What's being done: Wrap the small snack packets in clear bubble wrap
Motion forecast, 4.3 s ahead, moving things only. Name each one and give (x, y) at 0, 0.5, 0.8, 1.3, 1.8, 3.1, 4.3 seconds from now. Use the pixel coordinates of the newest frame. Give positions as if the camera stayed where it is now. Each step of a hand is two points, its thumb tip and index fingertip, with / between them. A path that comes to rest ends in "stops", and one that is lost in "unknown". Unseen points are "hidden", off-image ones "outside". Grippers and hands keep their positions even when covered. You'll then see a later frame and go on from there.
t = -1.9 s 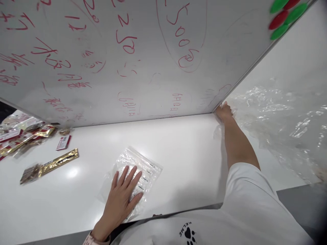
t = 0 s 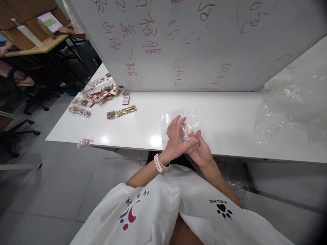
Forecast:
ribbed clear bubble wrap sheet: (180, 128) (185, 129) (189, 133) (189, 133) (189, 133) (189, 133) (178, 129)
long gold snack packet: (126, 111) (126, 111) (127, 110) (110, 95) (107, 96) (189, 134) (184, 135)
left hand: (199, 141)/(188, 119) (147, 127)/(145, 120) (135, 116)/(129, 108) (111, 98)/(111, 96) (109, 104)/(105, 99) (185, 137)/(186, 134) (182, 140)/(187, 136)
right hand: (198, 129)/(179, 127) (218, 128)/(215, 130) (195, 134)/(196, 126) (181, 139)/(179, 131) (181, 138)/(179, 131) (197, 135)/(193, 131) (189, 133)/(181, 132)

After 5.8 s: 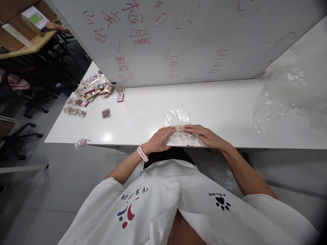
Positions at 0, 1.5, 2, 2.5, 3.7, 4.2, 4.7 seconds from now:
ribbed clear bubble wrap sheet: (177, 128) (191, 127) (234, 96) (276, 67) (269, 72) stops
long gold snack packet: (179, 130) (191, 127) (234, 96) (274, 67) (269, 72) stops
medium clear plastic wrap sheet: hidden hidden hidden hidden (185, 117) (177, 122) (178, 123)
left hand: (173, 147)/(177, 131) (191, 119)/(185, 121) (168, 133)/(166, 125) (168, 133)/(168, 124) (166, 127)/(157, 117) (150, 112)/(151, 114) (149, 116)/(151, 109)
right hand: (196, 134)/(184, 131) (189, 126)/(186, 125) unknown

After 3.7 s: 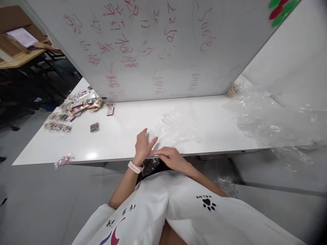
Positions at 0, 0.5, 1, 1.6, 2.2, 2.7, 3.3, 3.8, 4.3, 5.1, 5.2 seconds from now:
red and white snack packet: (110, 110) (110, 110) (110, 110) (110, 110) (112, 109) (101, 104) (83, 96) (167, 137) (166, 138) (166, 135) (166, 134)
medium clear plastic wrap sheet: (173, 127) (166, 132) (168, 134) (163, 133) (163, 133) (163, 133) (163, 133) (163, 133) (165, 131) (164, 125) (164, 124)
left hand: (156, 137)/(147, 129) (141, 124)/(141, 126) (140, 128)/(142, 121) (117, 124)/(108, 118) (115, 114)/(112, 108) (82, 107)/(77, 103) (89, 100)/(84, 97) (167, 144)/(167, 134) (138, 148)/(139, 149) (164, 142)/(165, 133) (164, 139)/(163, 132)
right hand: (160, 152)/(152, 152) (189, 138)/(188, 131) (188, 145)/(185, 140) (167, 136)/(166, 129) (168, 137)/(167, 129) (169, 137)/(167, 129) (168, 136)/(167, 129) (178, 132)/(174, 126) (182, 148)/(181, 151) (169, 141)/(166, 131) (170, 139)/(166, 130)

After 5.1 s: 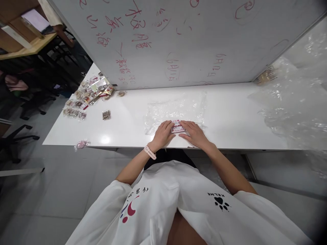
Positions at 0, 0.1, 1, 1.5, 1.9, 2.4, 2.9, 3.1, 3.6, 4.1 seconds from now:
red and white snack packet: (178, 127) (178, 126) (172, 118) (183, 129) (181, 130) (176, 129) (179, 131) (180, 131) (181, 130) (178, 123)
medium clear plastic wrap sheet: (175, 116) (175, 114) (176, 112) (187, 120) (189, 120) (179, 121) (173, 124) (185, 119) (183, 118) (179, 119)
left hand: (175, 134)/(176, 124) (175, 131)/(175, 123) (162, 129)/(163, 129) (183, 134)/(184, 123) (181, 133)/(185, 125) (178, 134)/(179, 126) (176, 134)/(180, 128) (177, 134)/(180, 128) (180, 131)/(179, 127) (179, 116)/(176, 116)
right hand: (180, 133)/(178, 123) (181, 131)/(178, 121) (171, 120)/(171, 115) (181, 133)/(175, 126) (196, 131)/(199, 133) (177, 124)/(174, 127) (163, 120)/(158, 117) (183, 99)/(182, 99) (181, 134)/(177, 125) (179, 125)/(179, 118)

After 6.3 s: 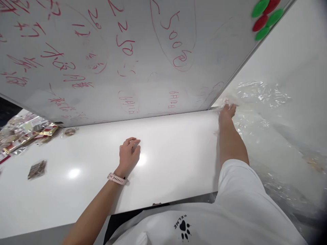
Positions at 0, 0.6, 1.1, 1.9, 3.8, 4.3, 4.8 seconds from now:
red and white snack packet: (226, 105) (212, 108) stops
medium clear plastic wrap sheet: (226, 105) (214, 108) stops
large clear plastic wrap sheet: (263, 146) (261, 154) (216, 156) (186, 163) (145, 185) (129, 204) (160, 167)
left hand: (138, 146)/(141, 143) (138, 146)/(141, 142) (148, 159)/(147, 149) (170, 167)/(175, 161) (60, 239)/(77, 228) (53, 207)/(56, 203) (74, 170)/(76, 170)
right hand: (224, 104)/(227, 102) (243, 133)/(259, 130) (182, 154)/(188, 142) (181, 159)/(177, 138) unknown

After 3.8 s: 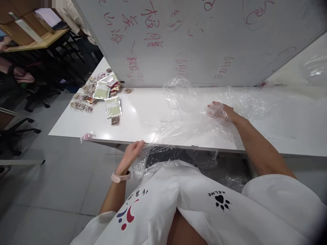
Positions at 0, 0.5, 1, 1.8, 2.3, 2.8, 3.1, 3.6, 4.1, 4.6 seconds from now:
large clear plastic wrap sheet: (197, 122) (198, 118) (204, 119) (213, 114) (207, 120) (200, 118) (200, 118) (200, 118) (200, 118) (209, 117)
small brown snack packet: (115, 120) (115, 120) (115, 120) (115, 120) (115, 120) (112, 122) (93, 119) (95, 128) (129, 115) (169, 131)
pink snack in clear packet: (87, 137) (87, 137) (87, 137) (87, 137) (87, 137) (87, 137) (87, 137) (88, 138) (138, 132) hidden
left hand: (142, 138)/(145, 141) (144, 117)/(143, 117) (137, 112)/(137, 114) (144, 114)/(142, 108) (167, 114)/(162, 109) (118, 124)/(117, 119) (95, 123)/(93, 118) (101, 127)/(98, 125) (135, 116)/(136, 114) (170, 136)/(171, 127)

